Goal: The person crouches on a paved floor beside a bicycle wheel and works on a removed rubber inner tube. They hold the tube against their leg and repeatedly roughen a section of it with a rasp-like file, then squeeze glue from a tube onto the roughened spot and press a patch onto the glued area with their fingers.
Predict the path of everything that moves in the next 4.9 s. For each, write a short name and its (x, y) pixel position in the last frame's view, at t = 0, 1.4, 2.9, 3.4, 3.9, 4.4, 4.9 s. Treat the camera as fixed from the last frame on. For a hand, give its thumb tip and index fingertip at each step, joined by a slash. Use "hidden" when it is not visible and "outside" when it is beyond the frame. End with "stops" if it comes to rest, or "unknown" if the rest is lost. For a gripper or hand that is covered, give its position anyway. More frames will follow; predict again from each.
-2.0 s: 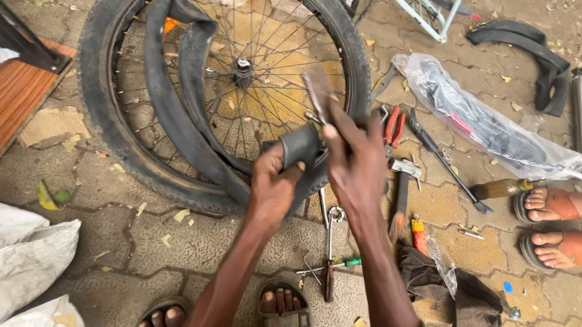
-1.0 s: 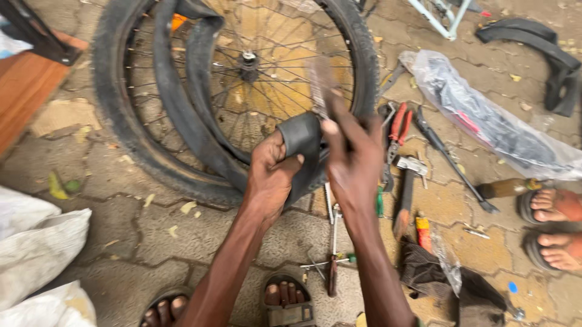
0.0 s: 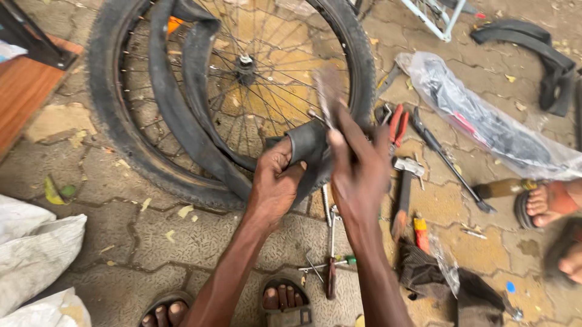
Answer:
black rubber inner tube: (306, 142) (313, 150) (304, 148) (303, 149) (312, 150) (338, 136) (336, 136)
flat metal rasp file: (330, 102) (323, 100) (318, 103) (306, 99) (343, 138) (417, 55) (414, 56)
left hand: (304, 166)/(316, 138) (309, 178)/(329, 143) (298, 177)/(313, 141) (295, 176)/(312, 141) (296, 184)/(314, 142) (330, 193)/(332, 145) (329, 192)/(333, 151)
right hand: (334, 135)/(342, 108) (328, 128)/(336, 101) (325, 135)/(330, 108) (314, 127)/(320, 100) (311, 167)/(315, 142) (356, 84)/(374, 60) (353, 81)/(370, 58)

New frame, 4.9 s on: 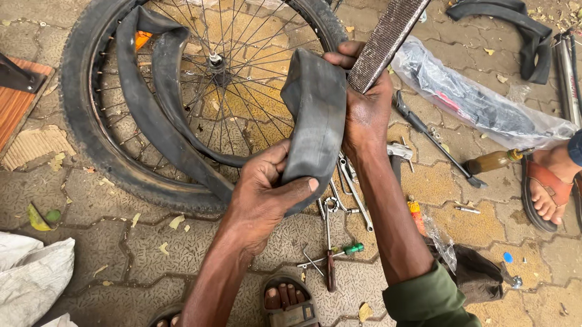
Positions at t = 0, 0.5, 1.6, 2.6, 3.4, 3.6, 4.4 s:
black rubber inner tube: (318, 130) (319, 131) (280, 141) (285, 144) (276, 148) (293, 149) (281, 152)
flat metal rasp file: (387, 41) (374, 52) (283, 105) (288, 105) (293, 148) (303, 103) (290, 128)
left hand: (317, 187)/(317, 146) (317, 176)/(321, 140) (289, 154)/(298, 129) (291, 168)/(301, 138) (287, 166)/(295, 139) (295, 168)/(301, 144) (294, 166)/(301, 146)
right hand: (329, 73)/(344, 48) (323, 87)/(328, 65) (292, 128)/(292, 99) (301, 135)/(300, 110) (298, 166)/(297, 138) (310, 126)/(311, 100) (302, 152)/(298, 126)

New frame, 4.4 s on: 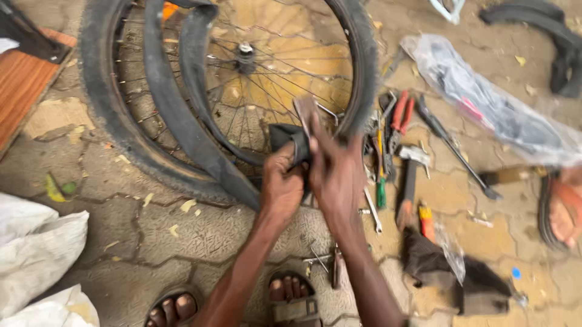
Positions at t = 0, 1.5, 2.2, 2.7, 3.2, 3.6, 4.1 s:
black rubber inner tube: (296, 145) (300, 148) (296, 142) (303, 141) (303, 140) (305, 146) (310, 146)
flat metal rasp file: (309, 122) (307, 114) (318, 141) (329, 128) (335, 117) (314, 102) (326, 104)
left hand: (309, 161)/(318, 141) (304, 171)/(318, 147) (302, 163)/(313, 136) (301, 165)/(310, 134) (301, 164)/(308, 135) (301, 170)/(316, 140) (305, 166)/(319, 140)
right hand: (319, 147)/(317, 120) (317, 137)/(320, 114) (330, 160)/(328, 133) (330, 148)/(334, 120) (338, 149)/(341, 122) (325, 125)/(328, 100) (330, 126)/(336, 101)

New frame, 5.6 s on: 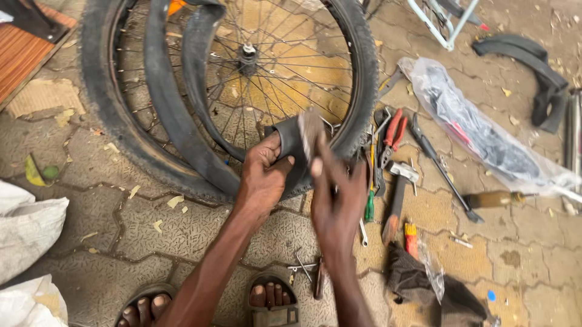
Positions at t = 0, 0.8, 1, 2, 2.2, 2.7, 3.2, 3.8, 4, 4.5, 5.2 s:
black rubber inner tube: (290, 139) (307, 148) (290, 142) (303, 144) (314, 148) (337, 135) (330, 137) (293, 137) (292, 137) (294, 145) (293, 162)
flat metal rasp file: (312, 141) (323, 105) (312, 153) (354, 173) (343, 167) (406, 72) (381, 88) (344, 154) (312, 156) (316, 142) (307, 148)
left hand: (294, 162)/(304, 139) (302, 172)/(318, 150) (295, 168)/(311, 142) (297, 172)/(307, 135) (300, 180)/(313, 139) (317, 192)/(330, 149) (314, 182)/(332, 152) (286, 156)/(297, 125) (293, 159)/(309, 126) (298, 161)/(308, 137) (300, 180)/(314, 158)
right hand: (313, 162)/(321, 134) (327, 139)/(333, 117) (321, 169)/(325, 145) (352, 152)/(338, 149) (313, 170)/(324, 149) (354, 93)/(380, 74) (336, 115)/(351, 93) (319, 161)/(359, 130) (324, 178)/(329, 144) (324, 157)/(331, 127) (308, 159)/(310, 138)

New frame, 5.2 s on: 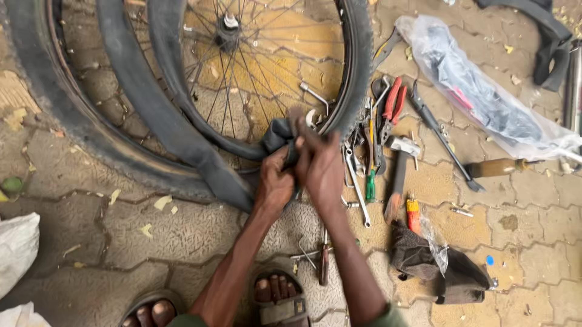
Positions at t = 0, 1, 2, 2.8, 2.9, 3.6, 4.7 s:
flat metal rasp file: (301, 129) (307, 117) (312, 120) (307, 133) (311, 122) (317, 157) (303, 158)
right hand: (303, 140)/(304, 118) (309, 137)/(309, 114) (316, 137)/(317, 115) (305, 152)/(306, 132) (314, 138)/(315, 120) (325, 173)/(323, 149) (304, 177)/(306, 158)

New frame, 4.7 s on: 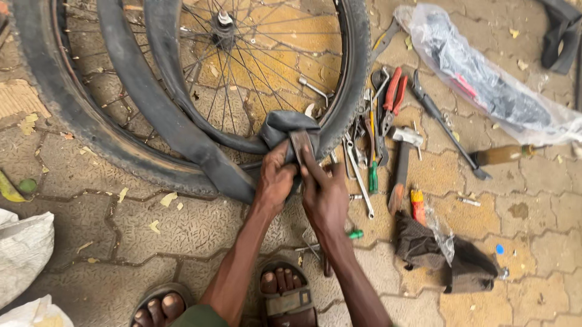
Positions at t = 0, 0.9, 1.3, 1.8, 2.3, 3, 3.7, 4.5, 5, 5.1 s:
black rubber inner tube: (286, 138) (296, 144) (299, 141) (315, 130) (350, 127) (336, 124) (332, 140) (329, 134) (322, 135) (322, 136)
flat metal rasp file: (305, 153) (318, 145) (319, 115) (359, 148) (439, 48) (392, 137) (394, 162) (406, 148) (369, 167) (367, 167)
left hand: (297, 165)/(307, 136) (298, 166)/(308, 137) (300, 159)/(297, 129) (308, 166)/(317, 111) (332, 195)/(334, 132) (329, 157)/(326, 121) (317, 151)/(333, 147) (307, 143)/(317, 132) (307, 139)/(322, 141) (307, 141)/(324, 142)
right hand: (306, 171)/(307, 152) (321, 156)/(322, 135) (318, 120)/(317, 116) (330, 149)/(351, 109) (372, 77)/(420, 39) (380, 107)/(378, 88) (368, 141)/(377, 108) (362, 144)/(386, 109) (353, 141)/(354, 120) (354, 141)/(352, 121)

